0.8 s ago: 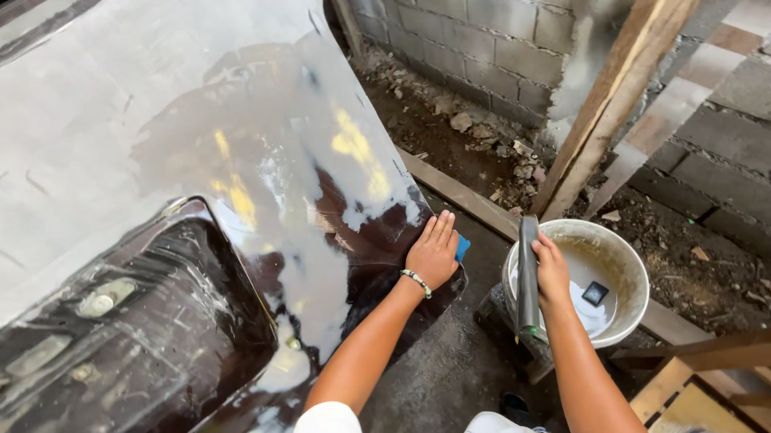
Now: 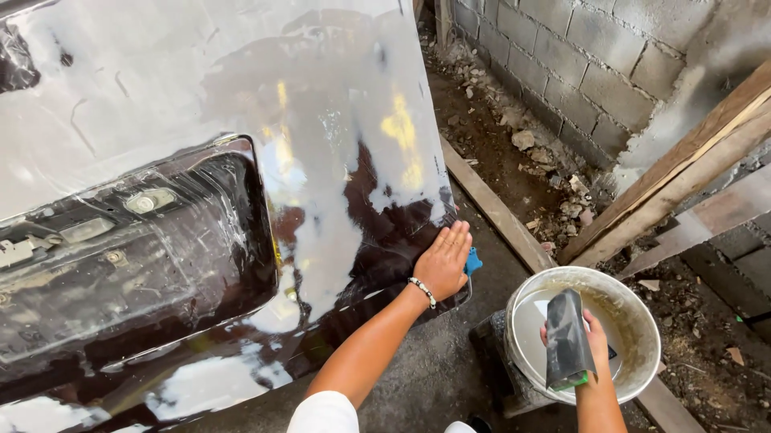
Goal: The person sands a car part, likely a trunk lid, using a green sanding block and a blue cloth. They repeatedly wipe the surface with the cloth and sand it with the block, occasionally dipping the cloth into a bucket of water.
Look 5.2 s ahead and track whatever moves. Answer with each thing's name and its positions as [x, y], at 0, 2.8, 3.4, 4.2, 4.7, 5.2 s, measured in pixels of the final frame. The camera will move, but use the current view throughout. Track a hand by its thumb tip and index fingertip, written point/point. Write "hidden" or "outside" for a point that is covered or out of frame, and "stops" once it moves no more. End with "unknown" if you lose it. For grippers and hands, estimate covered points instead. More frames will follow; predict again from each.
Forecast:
green sanding block with sandpaper: [569, 340] hidden [370, 409] outside outside outside
blue cloth: [472, 261] hidden outside hidden hidden outside

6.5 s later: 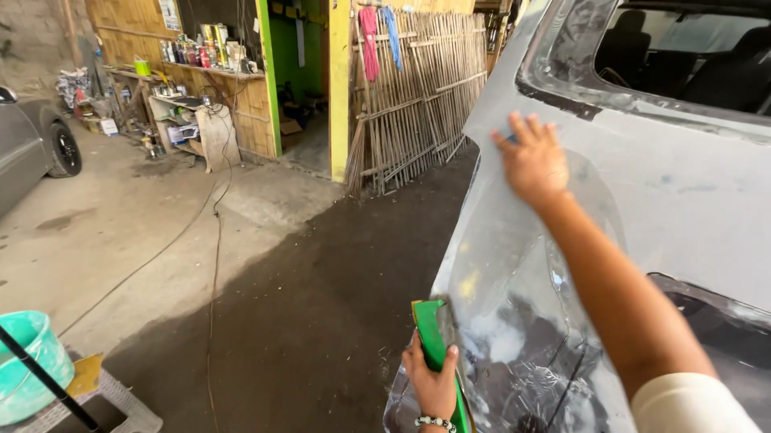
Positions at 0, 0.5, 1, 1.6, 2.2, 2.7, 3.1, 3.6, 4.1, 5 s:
green sanding block with sandpaper: [441, 351] [440, 383] [423, 393] [437, 410] outside outside outside outside outside outside
blue cloth: [512, 140] [527, 160] hidden hidden hidden outside outside [684, 424] [584, 287] [574, 414]
left hand: [456, 347]/[418, 327] [428, 361]/[412, 352] [408, 377]/[412, 365] [426, 390]/[408, 374] [505, 413]/[474, 389] outside/[501, 418] outside outside outside outside
right hand: [503, 158]/[497, 136] [513, 190]/[505, 165] [491, 298]/[463, 268] [514, 334]/[478, 293] [611, 320]/[582, 286] outside outside/[630, 430] outside/[664, 419] [574, 315]/[561, 282] [474, 403]/[447, 372]

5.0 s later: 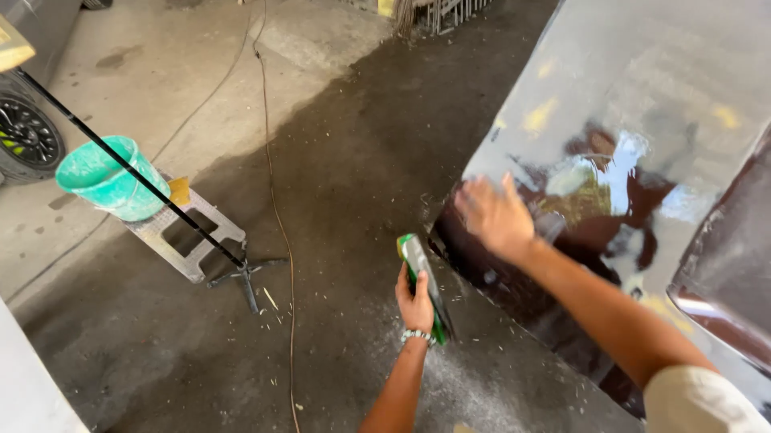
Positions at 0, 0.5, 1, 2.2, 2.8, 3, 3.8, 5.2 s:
green sanding block with sandpaper: [425, 284] [466, 295] [524, 309] [519, 138] [516, 139] [515, 136] [545, 126] [540, 49]
blue cloth: [559, 224] [543, 277] [597, 251] [510, 93] [516, 99] [516, 101] [527, 85] outside
left hand: [421, 273]/[405, 263] [462, 282]/[447, 269] [534, 308]/[486, 283] [515, 153]/[498, 110] [509, 161]/[504, 113] [508, 153]/[502, 111] [515, 85]/[513, 77] outside
right hand: [475, 221]/[454, 197] [559, 300]/[527, 279] [592, 279]/[577, 249] [536, 142]/[547, 118] [528, 160]/[544, 139] [514, 152]/[529, 152] [551, 106]/[593, 82] [521, 37]/[538, 1]

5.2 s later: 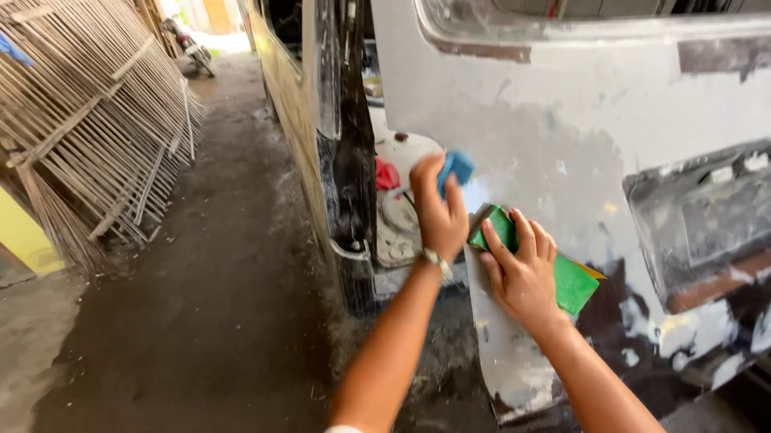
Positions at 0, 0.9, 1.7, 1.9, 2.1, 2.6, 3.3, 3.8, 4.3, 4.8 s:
green sanding block with sandpaper: [540, 262] [498, 161] [502, 201] [486, 154] [507, 248] [509, 259] [510, 288] [508, 270] [499, 253] [494, 221]
blue cloth: [455, 171] [468, 280] [476, 329] [472, 321] [478, 317] [480, 330] [477, 349] [474, 341] [474, 346] [470, 362]
left hand: [451, 181]/[443, 162] [508, 310]/[501, 308] [520, 365]/[516, 348] [519, 361]/[516, 343] [524, 361]/[520, 345] [527, 369]/[522, 354] [524, 387]/[518, 375] [519, 380]/[516, 366] [519, 385]/[520, 365] [515, 396]/[514, 380]
right hand: [484, 253]/[484, 220] [434, 170]/[435, 131] [440, 199]/[438, 163] [428, 155]/[425, 118] [444, 237]/[442, 205] [444, 251]/[440, 218] [444, 284]/[437, 251] [441, 262]/[438, 229] [432, 253]/[431, 220] [428, 226]/[427, 190]

